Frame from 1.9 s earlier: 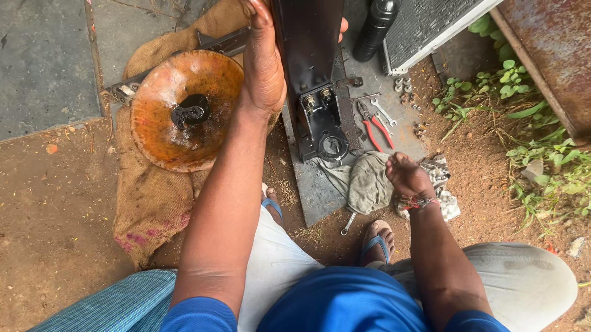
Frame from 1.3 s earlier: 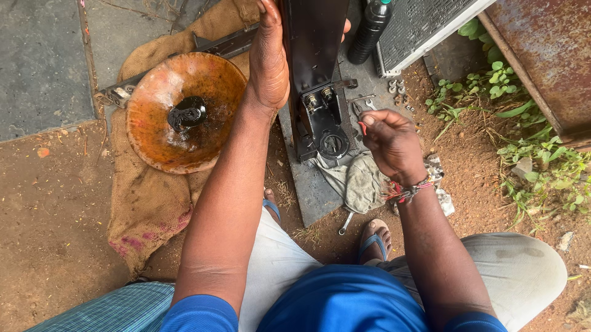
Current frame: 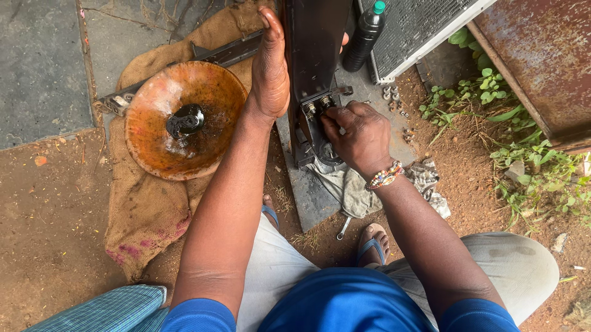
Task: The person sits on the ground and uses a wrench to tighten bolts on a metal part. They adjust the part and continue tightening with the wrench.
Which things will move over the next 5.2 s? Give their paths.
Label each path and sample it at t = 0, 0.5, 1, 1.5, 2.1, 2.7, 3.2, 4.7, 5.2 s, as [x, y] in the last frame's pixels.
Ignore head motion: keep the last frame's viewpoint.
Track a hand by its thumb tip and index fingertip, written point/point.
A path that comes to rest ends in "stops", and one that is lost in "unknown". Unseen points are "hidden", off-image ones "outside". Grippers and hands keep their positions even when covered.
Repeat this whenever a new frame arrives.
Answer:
small metal nut: hidden hidden hidden [370, 156] [376, 144] [373, 148] [372, 146] [371, 143] hidden
left hand: [259, 27]/[326, 16] [258, 26]/[325, 16] [263, 23]/[330, 16] [266, 24]/[331, 19] stops
right hand: [325, 121]/[329, 112] [321, 119]/[328, 113] [332, 123]/[343, 121] [374, 156]/[367, 150] [379, 147]/[373, 136] [377, 152]/[372, 141] [377, 150]/[368, 140] [379, 144]/[372, 140] [344, 124]/[348, 124]

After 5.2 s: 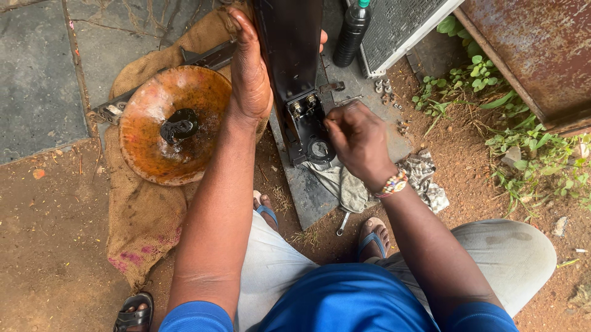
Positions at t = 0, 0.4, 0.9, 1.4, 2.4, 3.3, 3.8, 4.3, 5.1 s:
right hand: [328, 122]/[332, 122] [314, 121]/[317, 115] [317, 126]/[315, 117] [316, 125]/[315, 116] [368, 131]/[360, 118] [371, 129]/[360, 121] [368, 130]/[359, 122] [333, 120]/[331, 117] [322, 126]/[321, 118]

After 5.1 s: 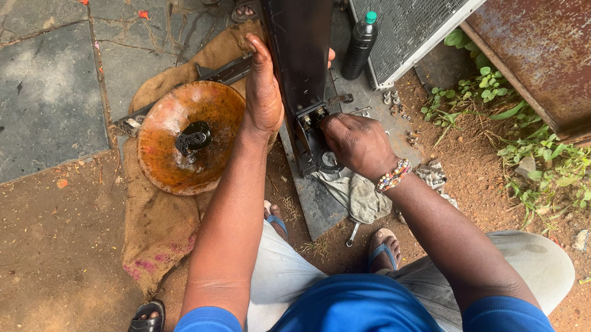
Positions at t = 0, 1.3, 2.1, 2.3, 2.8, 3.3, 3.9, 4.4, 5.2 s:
long black metal part with bolted bracket: [304, 82] [308, 81] [306, 86] [308, 85] [308, 86] [313, 87] [311, 87] [314, 87] [316, 88]
left hand: [248, 45]/[316, 40] [251, 47]/[318, 37] [250, 46]/[318, 38] [253, 47]/[320, 40] [253, 49]/[320, 45] [257, 51]/[321, 40] [257, 49]/[322, 36] [264, 55]/[329, 41] [264, 54]/[327, 42]

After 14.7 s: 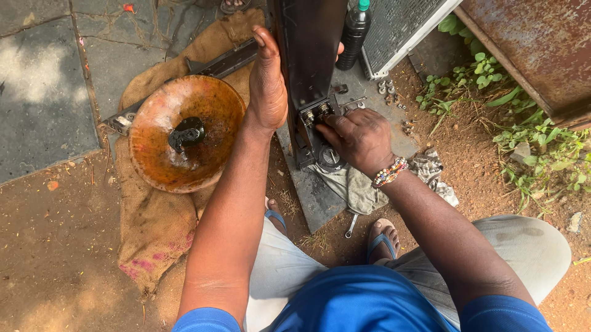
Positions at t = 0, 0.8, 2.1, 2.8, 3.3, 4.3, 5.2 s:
long black metal part with bolted bracket: [310, 78] [316, 74] [319, 71] [327, 71] [332, 74] [331, 73] [322, 73]
left hand: [256, 42]/[322, 24] [322, 67]/[332, 59] [333, 69]/[330, 80] [342, 74]/[335, 78] [343, 78]/[339, 76] [342, 78]/[332, 85] [331, 66]/[331, 71]
right hand: [321, 126]/[329, 122] [326, 126]/[333, 122] [328, 126]/[335, 123] [330, 130]/[332, 122] [328, 128]/[334, 126] [334, 132]/[332, 124] [325, 122]/[338, 122]

